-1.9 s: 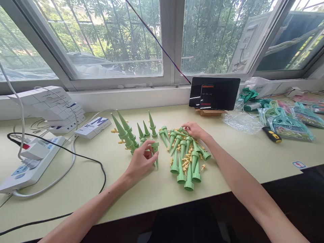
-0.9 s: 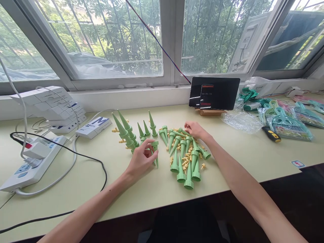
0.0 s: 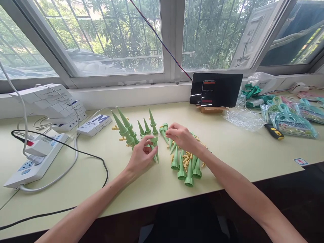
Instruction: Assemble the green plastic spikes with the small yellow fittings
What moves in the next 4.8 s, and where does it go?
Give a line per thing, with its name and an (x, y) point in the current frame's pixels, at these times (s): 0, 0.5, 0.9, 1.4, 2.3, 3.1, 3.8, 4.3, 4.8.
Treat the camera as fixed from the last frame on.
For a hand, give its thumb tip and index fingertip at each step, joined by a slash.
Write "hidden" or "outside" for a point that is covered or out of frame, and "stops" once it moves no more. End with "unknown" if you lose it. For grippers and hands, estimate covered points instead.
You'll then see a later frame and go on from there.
green plastic spike: (155, 148) (154, 148) (154, 148) (149, 148) (150, 148) (150, 149) (151, 149) (151, 152) (160, 163)
green plastic spike: (175, 159) (175, 159) (175, 159) (171, 152) (169, 148) (169, 148) hidden hidden hidden
green plastic spike: (181, 169) (181, 169) (181, 169) (176, 153) (172, 152) (171, 151) hidden hidden hidden
green plastic spike: (189, 175) (189, 175) (189, 175) hidden hidden (169, 163) (160, 157) (161, 155) hidden
green plastic spike: (197, 169) (197, 169) (197, 169) (196, 163) (196, 160) hidden hidden hidden hidden
left hand: (158, 147)/(155, 140) (157, 148)/(155, 140) (157, 147)/(155, 140) (153, 143)/(151, 136) (154, 144)/(153, 137) (154, 144)/(153, 138) (154, 144)/(152, 138) (156, 148)/(153, 142) (164, 159)/(165, 154)
right hand: (167, 135)/(166, 138) (170, 174)/(165, 176) (170, 180)/(165, 182) (163, 170)/(159, 174) (169, 168)/(162, 170) (176, 160)/(169, 165) (163, 150)/(157, 151) (164, 143)/(160, 144) (202, 159)/(200, 163)

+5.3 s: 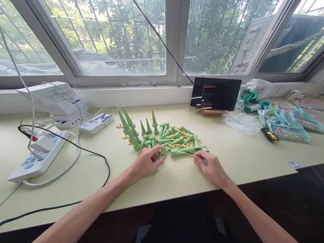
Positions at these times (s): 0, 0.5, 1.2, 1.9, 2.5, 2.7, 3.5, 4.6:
green plastic spike: (161, 157) (161, 154) (158, 149) (161, 148) (159, 153) (160, 153) (163, 150) (160, 153)
small yellow fitting: (194, 159) (186, 148) (167, 139) (164, 143) (162, 146) stops
left hand: (165, 157)/(166, 151) (165, 154)/(165, 149) (157, 141)/(160, 138) (157, 141)/(157, 140) (158, 142)/(157, 147) stops
right hand: (196, 156)/(195, 161) (187, 149)/(186, 154) (169, 139)/(168, 143) (166, 143)/(165, 146) (164, 147)/(162, 149) (164, 147)/(162, 149) (165, 143)/(164, 147) (164, 144)/(164, 145)

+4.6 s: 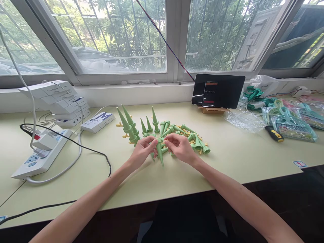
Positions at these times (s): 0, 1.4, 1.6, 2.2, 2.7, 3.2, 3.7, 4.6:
right hand: (164, 142)/(165, 143) (164, 142)/(167, 147) (163, 142)/(168, 149) (163, 144)/(167, 149) (164, 144)/(166, 147) (164, 143)/(167, 148) (164, 143)/(171, 151) (165, 144)/(172, 152)

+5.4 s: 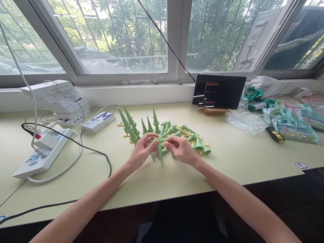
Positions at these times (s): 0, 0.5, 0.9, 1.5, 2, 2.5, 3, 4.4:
left hand: (158, 141)/(159, 138) (160, 145)/(161, 140) (160, 145)/(160, 141) (159, 143)/(160, 142) (160, 145)/(161, 143) stops
right hand: (165, 144)/(165, 147) (167, 142)/(168, 147) (167, 142)/(172, 151) (165, 144)/(167, 150) (165, 145)/(169, 153) (166, 145)/(172, 153) stops

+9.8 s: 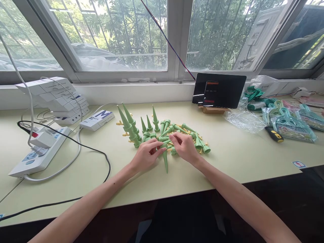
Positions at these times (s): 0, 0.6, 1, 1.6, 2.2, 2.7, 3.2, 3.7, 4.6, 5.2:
left hand: (165, 148)/(165, 148) (162, 144)/(163, 141) (164, 146)/(165, 145) (167, 154)/(167, 152) (165, 151)/(163, 151) (164, 150)/(162, 151) (163, 150)/(163, 149) (162, 149)/(165, 146) (157, 141)/(157, 145) (158, 141)/(158, 146)
right hand: (170, 136)/(171, 143) (169, 137)/(171, 144) (168, 141)/(170, 145) (171, 144)/(169, 144) (173, 143)/(171, 144) (175, 141)/(173, 142) (174, 141)/(173, 142) (174, 140)/(172, 142) (171, 138)/(170, 141) (188, 163)/(190, 162)

